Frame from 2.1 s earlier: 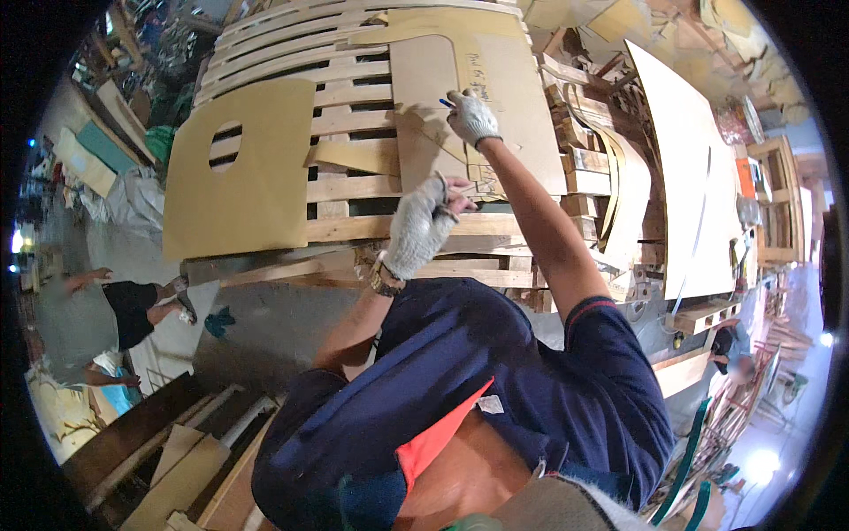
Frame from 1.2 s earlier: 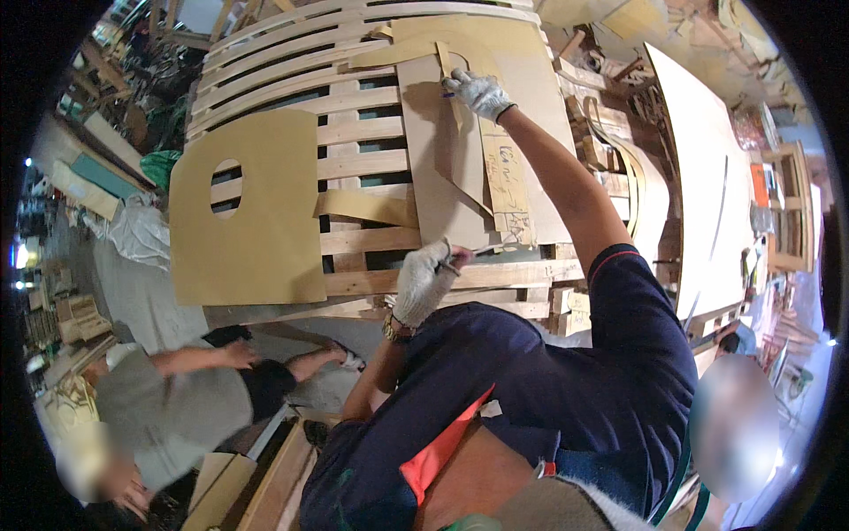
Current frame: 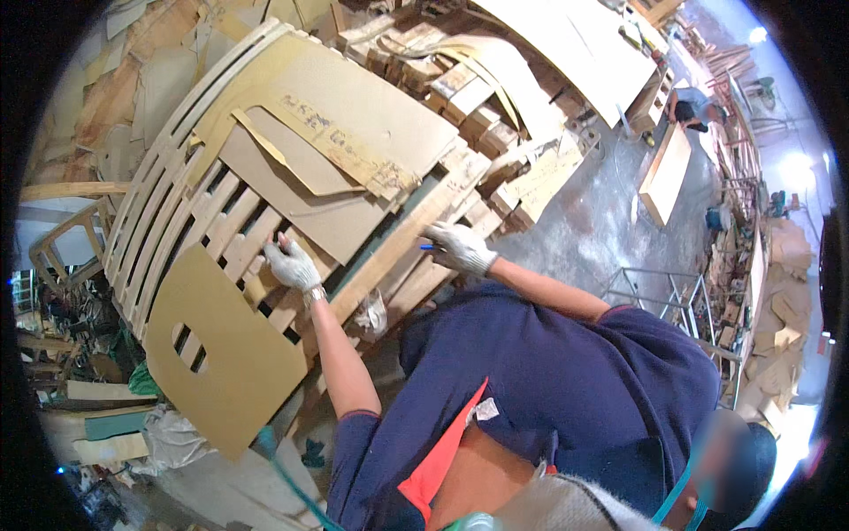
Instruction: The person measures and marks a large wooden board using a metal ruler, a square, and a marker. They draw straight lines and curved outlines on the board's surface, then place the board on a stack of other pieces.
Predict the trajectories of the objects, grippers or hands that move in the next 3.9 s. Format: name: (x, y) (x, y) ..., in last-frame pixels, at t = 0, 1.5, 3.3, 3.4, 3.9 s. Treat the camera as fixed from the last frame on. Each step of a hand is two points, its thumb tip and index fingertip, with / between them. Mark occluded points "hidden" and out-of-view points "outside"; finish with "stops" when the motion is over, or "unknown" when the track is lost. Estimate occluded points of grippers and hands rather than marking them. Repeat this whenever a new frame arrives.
blue marker pen: (430, 246) (431, 230) (716, 246) (714, 243) (727, 240)
left hand: (280, 233)/(271, 234) (275, 232)/(271, 234) (703, 230)/(700, 231) (703, 229)/(700, 229) (723, 237)/(720, 241)
right hand: (432, 250)/(427, 234) (430, 241)/(429, 236) (727, 251)/(718, 247) (725, 246)/(717, 243) (731, 237)/(725, 238)

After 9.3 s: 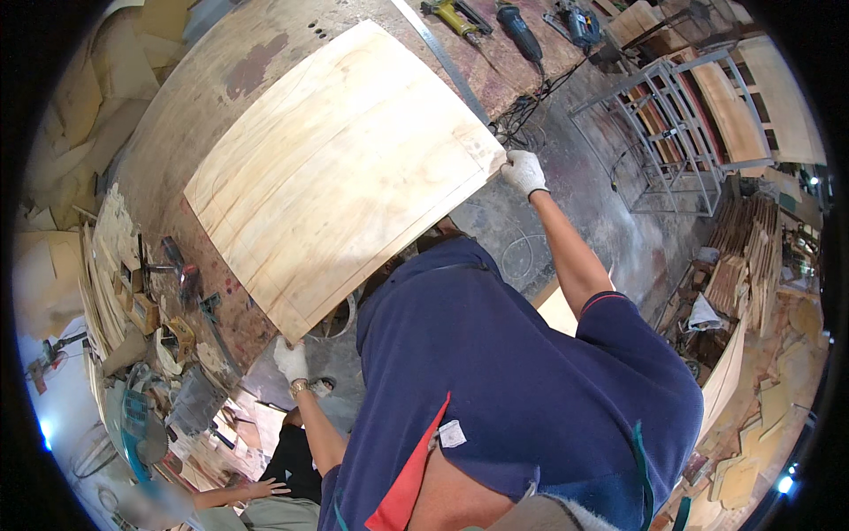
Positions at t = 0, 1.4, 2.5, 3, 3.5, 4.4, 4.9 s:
large marked plywood boards: (342, 179) (323, 180) (337, 176) (336, 170) (339, 164) (330, 177) (331, 178)
left hand: (300, 341)/(291, 338) (305, 333)/(296, 336) (227, 260)/(226, 264) (233, 252)/(224, 266) (233, 258)/(221, 275) (226, 252)/(226, 254) (225, 249)/(225, 254)
right hand: (506, 166)/(509, 163) (516, 162)/(521, 158) (433, 95)/(447, 94) (419, 88)/(436, 76) (421, 87)/(436, 85) (416, 71)/(428, 71) (417, 69)/(429, 68)

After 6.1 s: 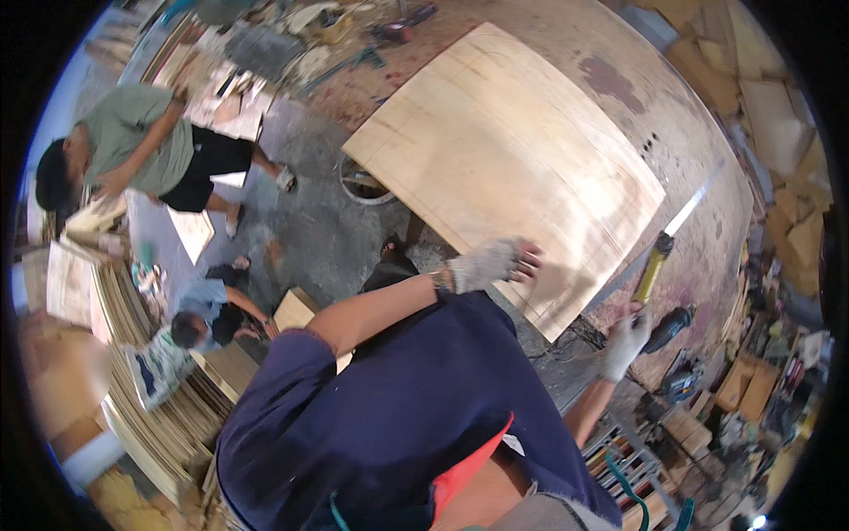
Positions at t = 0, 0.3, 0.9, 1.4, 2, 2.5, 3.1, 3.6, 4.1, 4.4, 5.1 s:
yellow pneumatic nail gun: (653, 269) (490, 233) (276, 244) (366, 216) (379, 125) (379, 125) hidden hidden hidden hidden hidden
teal pneumatic staple gun: hidden hidden hidden (379, 157) (379, 157) (379, 157) (404, 191) (317, 278) (305, 374) outside (751, 470)
air hose with metal coupler: (633, 315) (516, 304) (378, 271) (485, 193) (484, 201) (474, 213) (465, 222) (420, 231) (471, 335) (476, 384) (612, 387)
left hand: (525, 241)/(535, 255) (496, 217)/(508, 235) (274, 235)/(276, 238) (348, 223)/(360, 219) (379, 129)/(377, 123) (398, 159)/(391, 147) (423, 197)/(420, 193) (338, 280)/(333, 283) (312, 305)/(315, 308) (363, 505)/(400, 489) (762, 369)/(740, 379)
right hand: (626, 306)/(626, 310) (491, 297)/(498, 297) (335, 193)/(342, 216) (456, 128)/(457, 145) (465, 133)/(461, 150) (456, 142)/(456, 158) (442, 149)/(443, 164) (406, 224)/(405, 215) (458, 363)/(491, 329) (466, 417)/(525, 423) (625, 407)/(678, 400)

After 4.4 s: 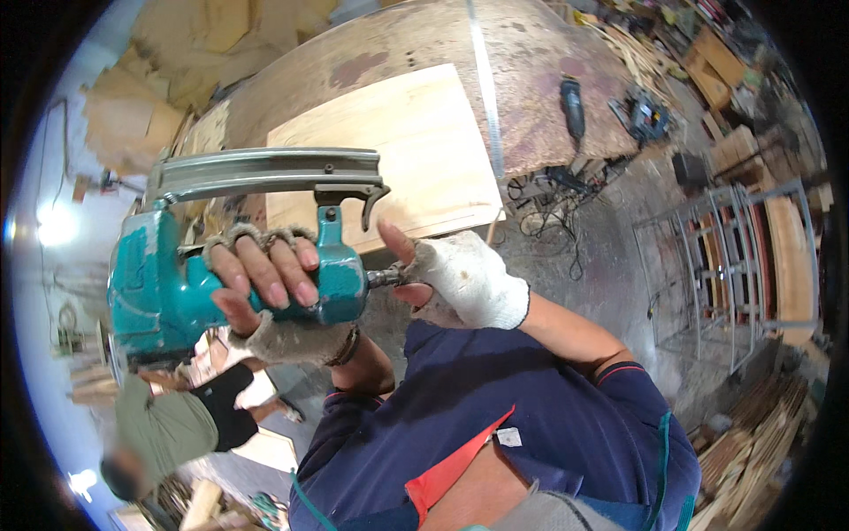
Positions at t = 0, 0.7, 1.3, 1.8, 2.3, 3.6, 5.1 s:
teal pneumatic staple gun: (232, 265) outside outside outside (517, 89) hidden hidden
air hose with metal coupler: (405, 275) (501, 146) (503, 129) (496, 129) (521, 166) hidden hidden
left hand: (203, 296)/(237, 290) outside/(411, 13) outside/(442, 2) outside/(468, 1) (529, 114)/(525, 114) (718, 325)/(721, 316) (646, 521)/(646, 519)
right hand: (406, 294)/(375, 225) (477, 139)/(505, 81) (482, 120)/(529, 68) (473, 109)/(510, 54) (545, 211)/(583, 197) (585, 403)/(575, 404) (624, 450)/(617, 446)

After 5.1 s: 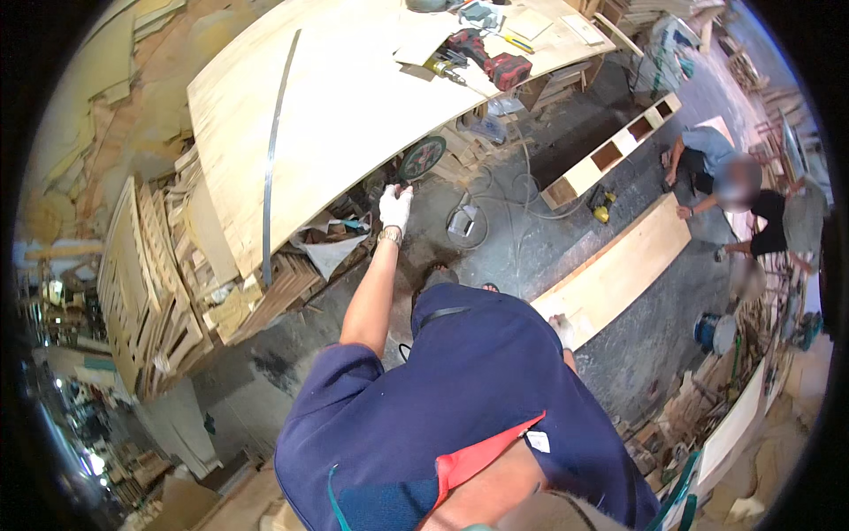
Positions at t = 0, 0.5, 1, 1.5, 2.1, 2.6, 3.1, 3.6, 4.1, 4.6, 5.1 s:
green abrasive cutting disc: (422, 158) (428, 158) (424, 161) (451, 171) (605, 317) (673, 358) (707, 398) (719, 411) stops
left hand: (411, 186)/(399, 184) (416, 173)/(403, 178) (409, 165)/(403, 165) (428, 178)/(430, 178) (590, 304)/(590, 302) (673, 344)/(667, 348) (720, 383)/(712, 381) (738, 385)/(735, 378) (731, 394)/(735, 390) (721, 405)/(726, 409) (722, 403)/(727, 407)

